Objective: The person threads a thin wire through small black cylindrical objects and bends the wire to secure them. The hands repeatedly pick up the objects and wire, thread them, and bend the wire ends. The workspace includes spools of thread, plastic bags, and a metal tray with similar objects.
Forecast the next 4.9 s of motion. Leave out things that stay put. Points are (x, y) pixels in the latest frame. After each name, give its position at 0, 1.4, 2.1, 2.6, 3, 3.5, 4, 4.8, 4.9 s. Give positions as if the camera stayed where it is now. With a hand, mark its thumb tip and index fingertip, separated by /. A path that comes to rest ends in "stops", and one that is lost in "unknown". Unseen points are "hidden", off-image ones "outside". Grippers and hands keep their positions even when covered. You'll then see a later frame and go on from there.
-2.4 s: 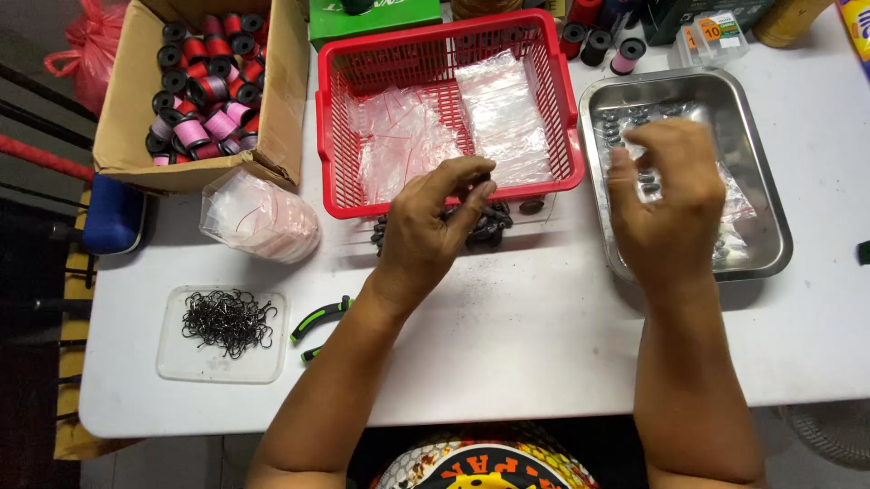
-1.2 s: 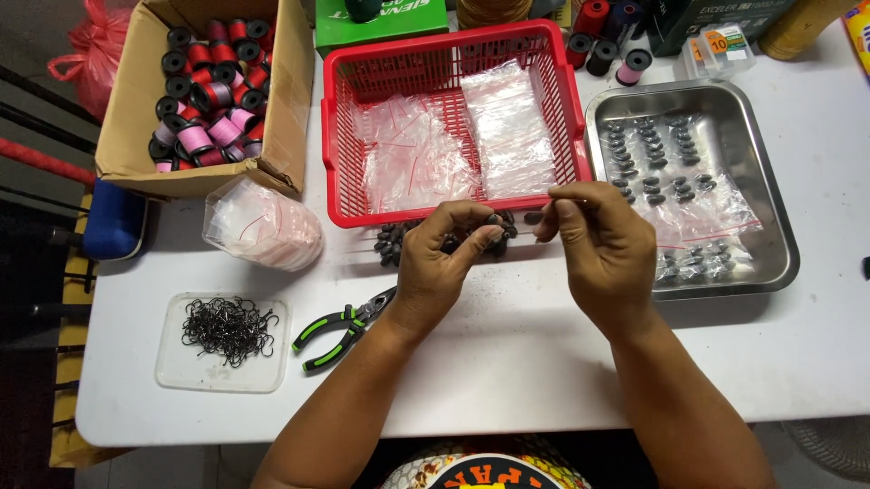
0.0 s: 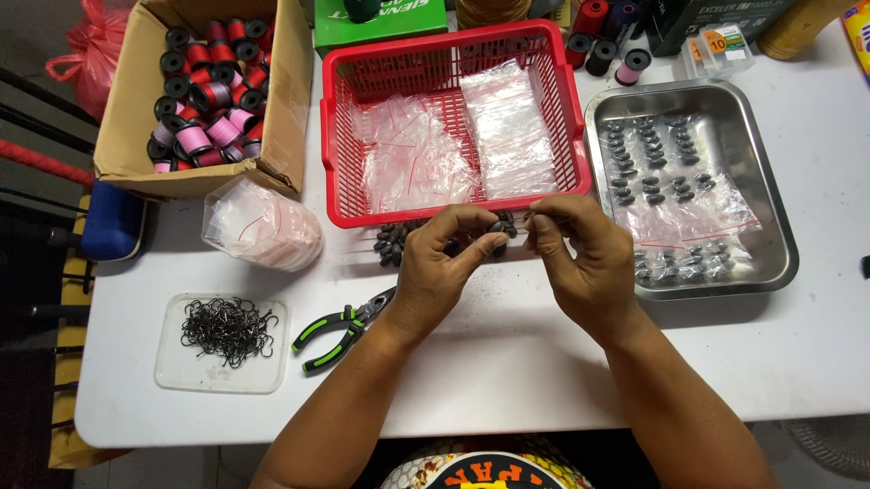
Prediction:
small black oval sinker: (498, 227) (499, 234) (503, 233) (502, 233) (502, 234) (503, 234) (522, 224) (534, 233) (532, 236)
thin bent metal wire: (523, 215) (521, 228) (520, 234) (510, 233) (516, 235) (518, 240) (527, 238) (545, 235) (547, 235)
left hand: (503, 237)/(496, 221) (509, 243)/(499, 226) (511, 244)/(500, 228) (508, 245)/(499, 229) (508, 242)/(501, 226) (510, 241)/(504, 225) (525, 230)/(522, 213) (536, 239)/(538, 222) (536, 241)/(538, 223)
right hand: (545, 215)/(536, 206) (539, 216)/(528, 223) (537, 218)/(525, 230) (518, 226)/(508, 234) (536, 216)/(518, 233) (538, 221)/(520, 237) (547, 215)/(534, 226) (558, 231)/(545, 241) (567, 238)/(553, 245)

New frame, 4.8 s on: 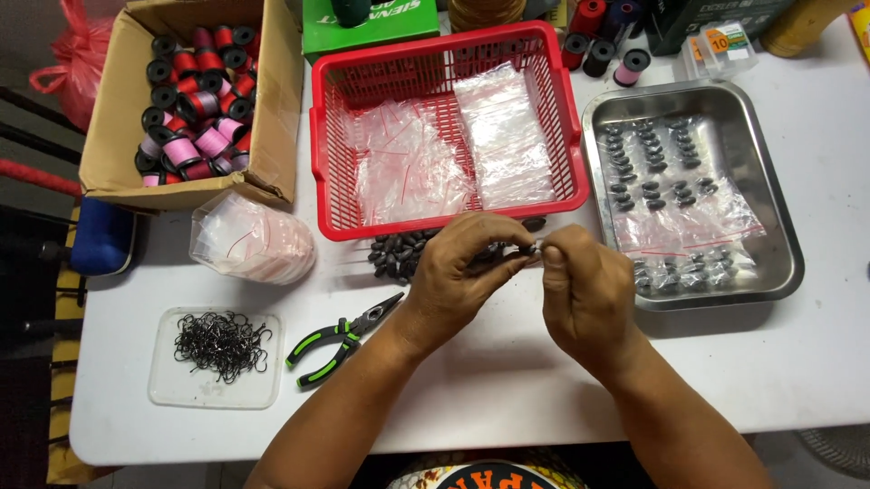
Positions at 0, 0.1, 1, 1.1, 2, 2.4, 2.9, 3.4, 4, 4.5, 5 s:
thin bent metal wire: (541, 252) (543, 252) (541, 253) (541, 258) hidden hidden hidden hidden hidden (546, 269) (545, 267)
right hand: (554, 248)/(542, 257) (564, 256)/(550, 262) (563, 265)/(549, 265) (553, 262)/(542, 267) (548, 257)/(539, 268) (543, 257)/(539, 272) (548, 257)/(536, 271) (546, 265)/(537, 276) (547, 264)/(540, 274) (567, 268)/(555, 276) (568, 268)/(555, 274)

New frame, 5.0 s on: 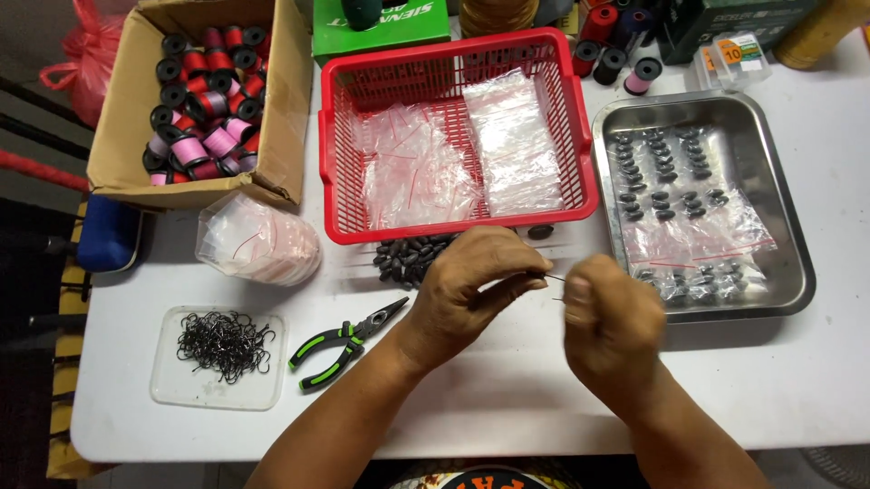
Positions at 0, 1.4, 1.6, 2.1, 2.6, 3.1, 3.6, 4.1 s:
right hand: (580, 281)/(565, 285) (591, 288)/(583, 290) (585, 291)/(579, 293) (587, 294)/(578, 296) (557, 282)/(557, 289) (556, 271)/(552, 285) (560, 271)/(550, 281) (560, 280)/(550, 274)

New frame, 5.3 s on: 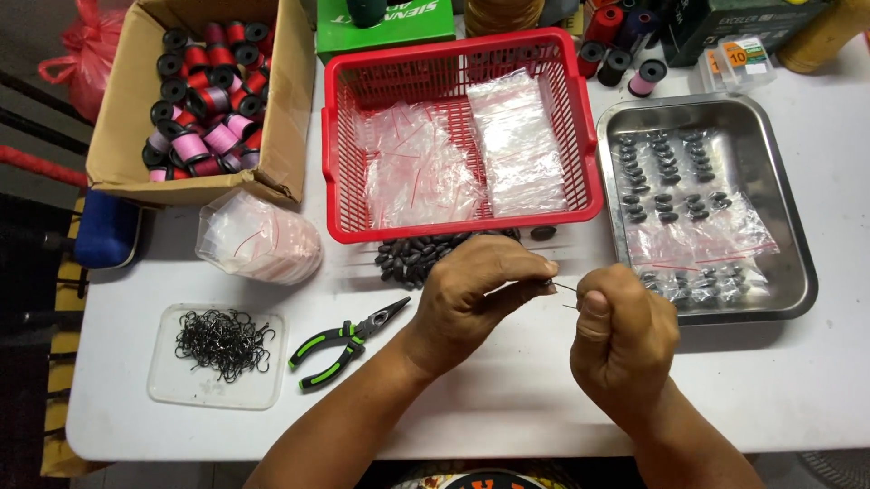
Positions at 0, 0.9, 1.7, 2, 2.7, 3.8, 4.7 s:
small black oval sinker: (544, 281) (555, 295) (559, 296) (546, 289) (538, 284) (548, 293) (543, 294)
left hand: (546, 286)/(552, 271) (557, 303)/(561, 288) (559, 304)/(566, 285) (544, 297)/(553, 279) (547, 289)/(554, 269) (549, 303)/(558, 281) (542, 302)/(554, 280)
right hand: (600, 297)/(585, 296) (569, 297)/(562, 295) (576, 303)/(568, 292) (560, 294)/(554, 292) (550, 274)/(543, 292) (574, 302)/(569, 309) (559, 296)/(546, 299)

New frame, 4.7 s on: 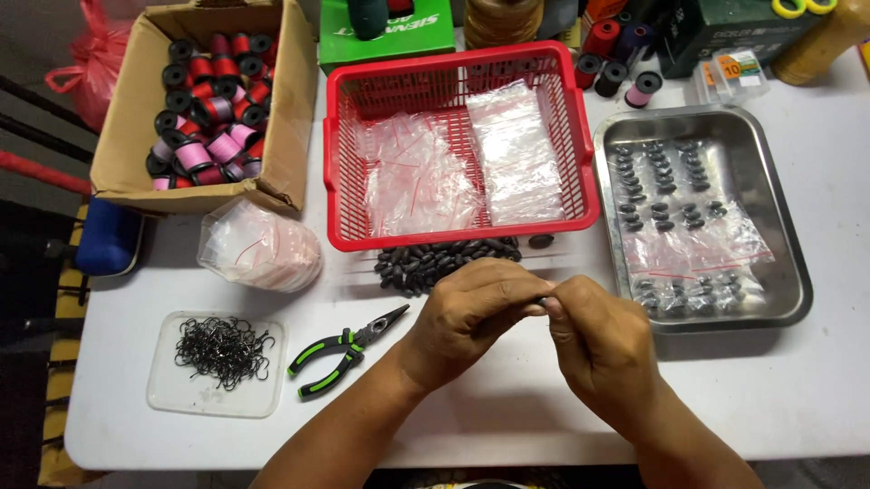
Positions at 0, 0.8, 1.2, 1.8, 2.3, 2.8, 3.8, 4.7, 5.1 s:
thin bent metal wire: hidden (545, 292) (554, 291) (559, 300) (555, 302) (551, 298) (551, 296) (563, 301) (548, 299)
right hand: (555, 304)/(543, 306) (554, 300)/(556, 284) (579, 294)/(568, 293) (585, 309)/(572, 302) (568, 304)/(555, 298) (564, 305)/(550, 299) (573, 303)/(562, 296) (592, 312)/(579, 305) (560, 304)/(547, 298)

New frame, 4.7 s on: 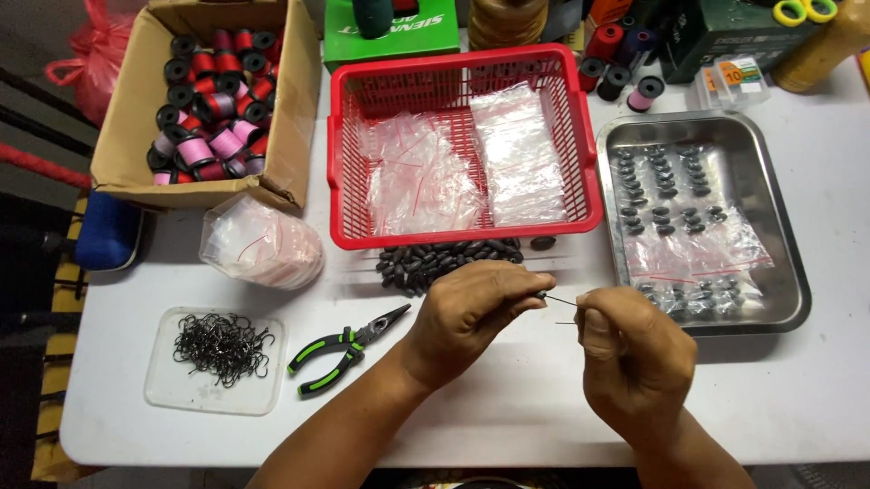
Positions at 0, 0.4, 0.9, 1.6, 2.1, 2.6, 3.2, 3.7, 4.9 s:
thin bent metal wire: (565, 302) (551, 299) (542, 294) (552, 299) (556, 302) (566, 308) stops
left hand: (541, 308)/(549, 281) (540, 311)/(545, 282) (538, 307)/(539, 281) (545, 310)/(542, 289) (539, 311)/(544, 291) (542, 309)/(548, 286) (544, 320)/(554, 299) (542, 314)/(553, 293) (544, 311)/(543, 291)
right hand: (595, 314)/(582, 306) (563, 305)/(550, 299) (548, 297)/(542, 293) (561, 302)/(549, 299) (574, 314)/(564, 309) (593, 322)/(582, 314) (575, 324)/(563, 319) (581, 311)/(571, 307) (592, 319)/(580, 308)

